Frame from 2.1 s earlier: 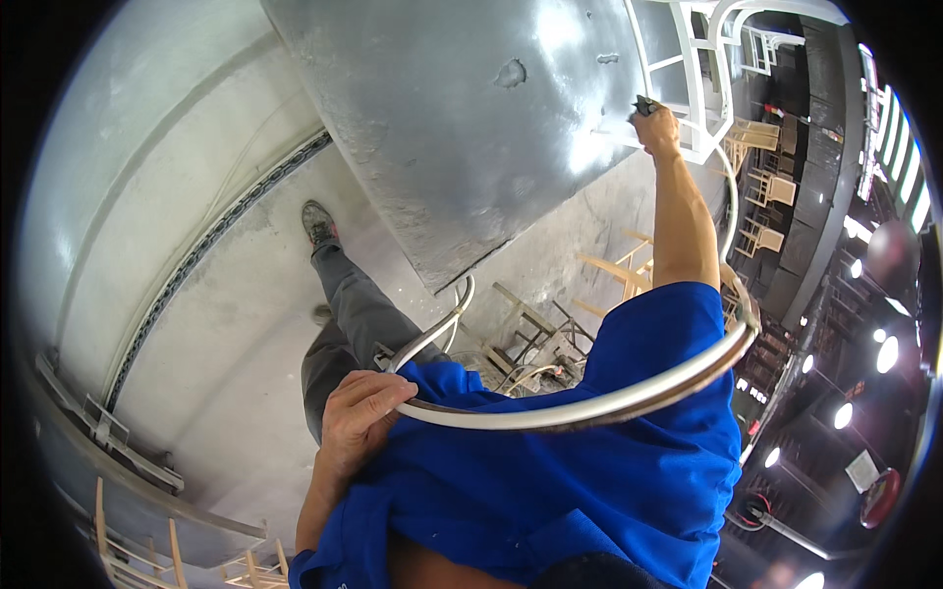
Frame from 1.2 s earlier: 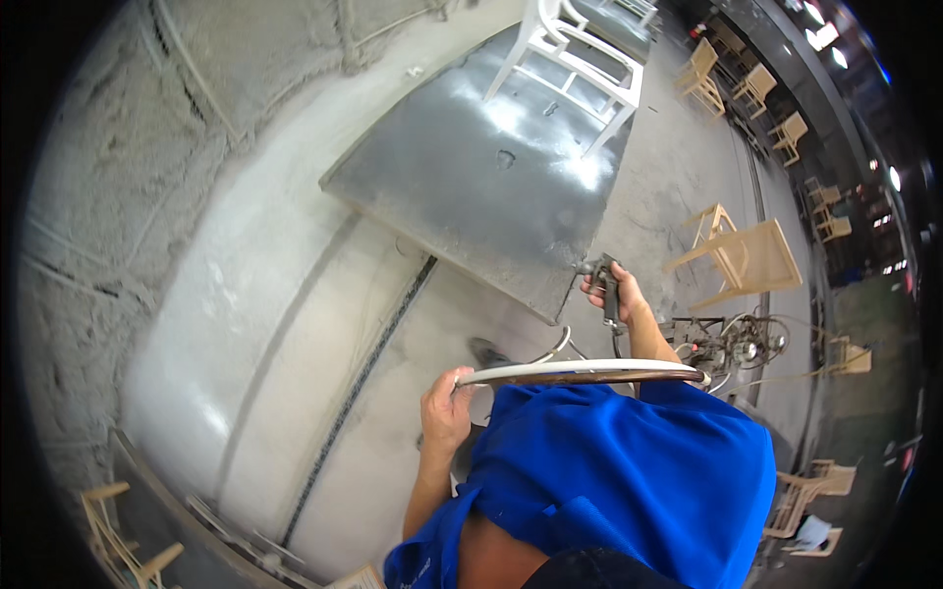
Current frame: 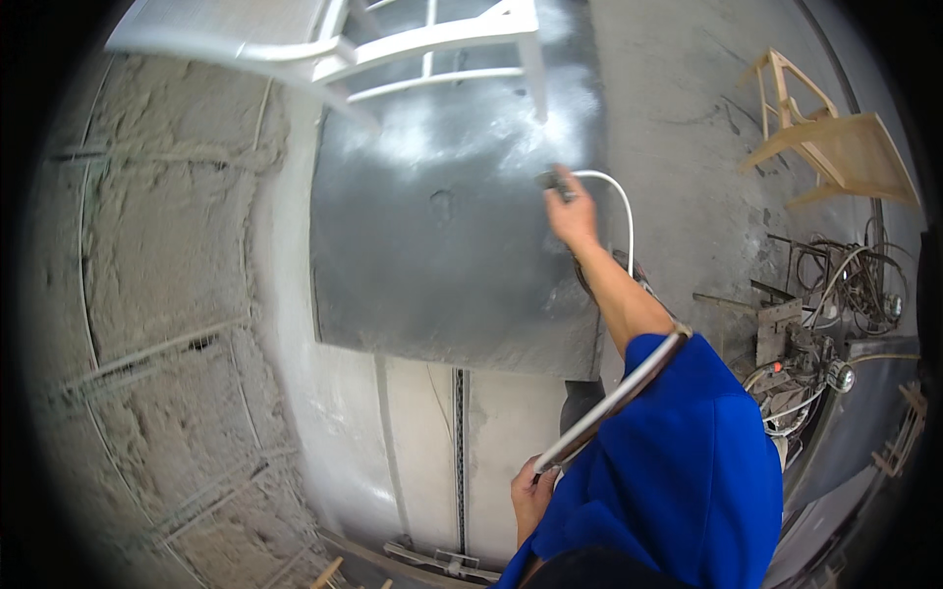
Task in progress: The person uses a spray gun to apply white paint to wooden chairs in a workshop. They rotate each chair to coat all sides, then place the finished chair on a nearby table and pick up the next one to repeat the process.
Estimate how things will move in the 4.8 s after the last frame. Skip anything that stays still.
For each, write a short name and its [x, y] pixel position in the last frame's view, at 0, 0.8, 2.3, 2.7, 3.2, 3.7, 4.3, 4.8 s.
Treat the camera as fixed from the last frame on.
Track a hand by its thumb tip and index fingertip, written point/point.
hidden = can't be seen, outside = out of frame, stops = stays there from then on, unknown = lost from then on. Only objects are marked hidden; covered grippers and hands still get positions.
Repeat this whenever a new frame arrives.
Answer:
metal spray gun: [557, 181] [629, 102] outside outside outside outside outside [589, 575]
white and brown spray hose: [626, 389] [695, 279] outside outside outside outside outside outside
left hand: [554, 465]/[555, 457] [641, 367]/[633, 356] outside outside outside outside outside outside
right hand: [546, 193]/[550, 167] [617, 101]/[624, 99] outside outside outside outside outside [590, 579]/[579, 569]

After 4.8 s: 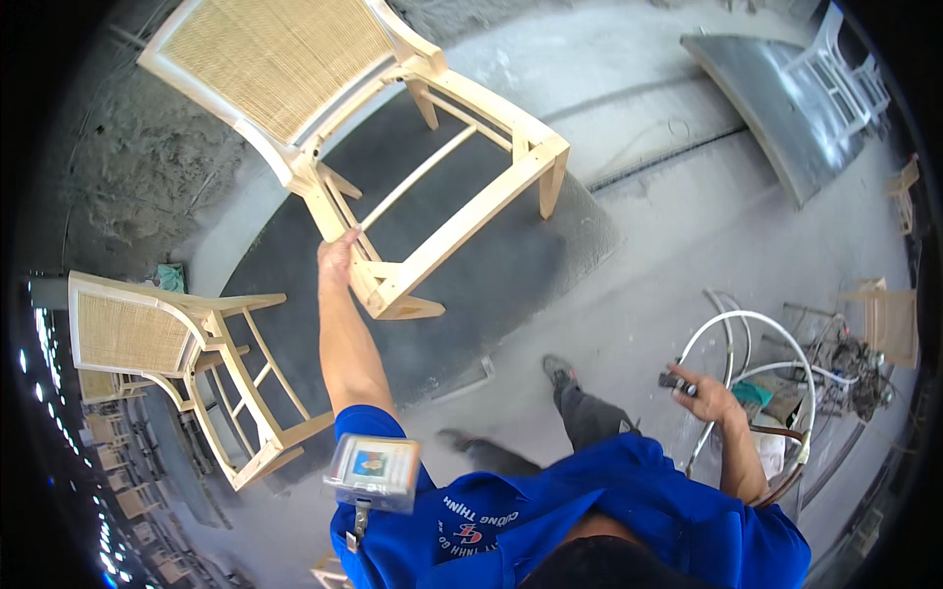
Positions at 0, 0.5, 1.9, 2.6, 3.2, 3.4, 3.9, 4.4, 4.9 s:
metal spray gun: [678, 384] [661, 400] [595, 352] [538, 323] [430, 160] [452, 213] [467, 188] [425, 102] [518, 114]
white and brown spray hose: [804, 442] [783, 444] [746, 352] [576, 455] [512, 332] [542, 382] [573, 387] [536, 316] [621, 347]
left hand: [355, 227]/[349, 229] [397, 396]/[386, 390] unknown
right hand: [670, 395]/[666, 364] [657, 410]/[647, 382] [592, 363]/[582, 343] [525, 329]/[535, 303] [419, 165]/[431, 150] [442, 218]/[452, 201] [453, 199]/[461, 168] [414, 110]/[422, 94] [502, 126]/[525, 82]

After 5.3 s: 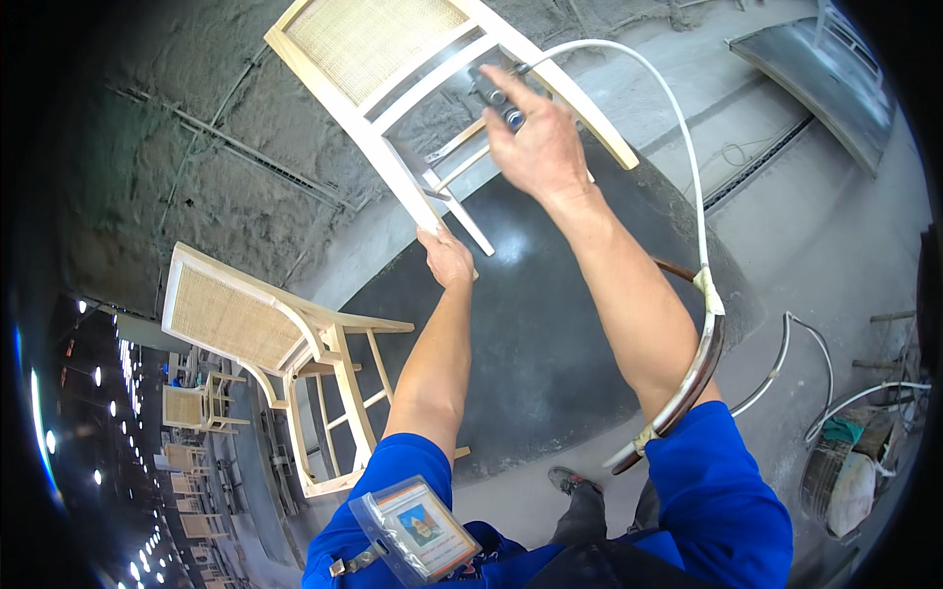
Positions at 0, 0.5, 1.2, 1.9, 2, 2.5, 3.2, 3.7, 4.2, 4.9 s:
metal spray gun: [498, 97] [567, 207] [581, 174] [632, 200] [648, 204] [703, 120] [672, 27] outside outside [341, 134]
white and brown spray hose: [712, 317] [663, 347] [643, 332] [653, 388] [671, 383] [803, 277] [820, 173] [778, 64] [702, 14] [706, 253]
left hand: [439, 228]/[419, 224] [409, 203]/[403, 209] [384, 177]/[386, 189] [409, 179]/[397, 192] [410, 184]/[396, 195] [417, 227]/[394, 232] [426, 245]/[396, 250] [469, 235]/[437, 238] [515, 208]/[483, 208] [550, 161]/[541, 171]
right hand: [483, 117]/[478, 74] [561, 214]/[567, 188] [573, 183]/[585, 163] [624, 197]/[635, 189] [641, 204]/[650, 196] [701, 120]/[695, 112] [666, 24]/[662, 28] outside outside [347, 144]/[342, 129]

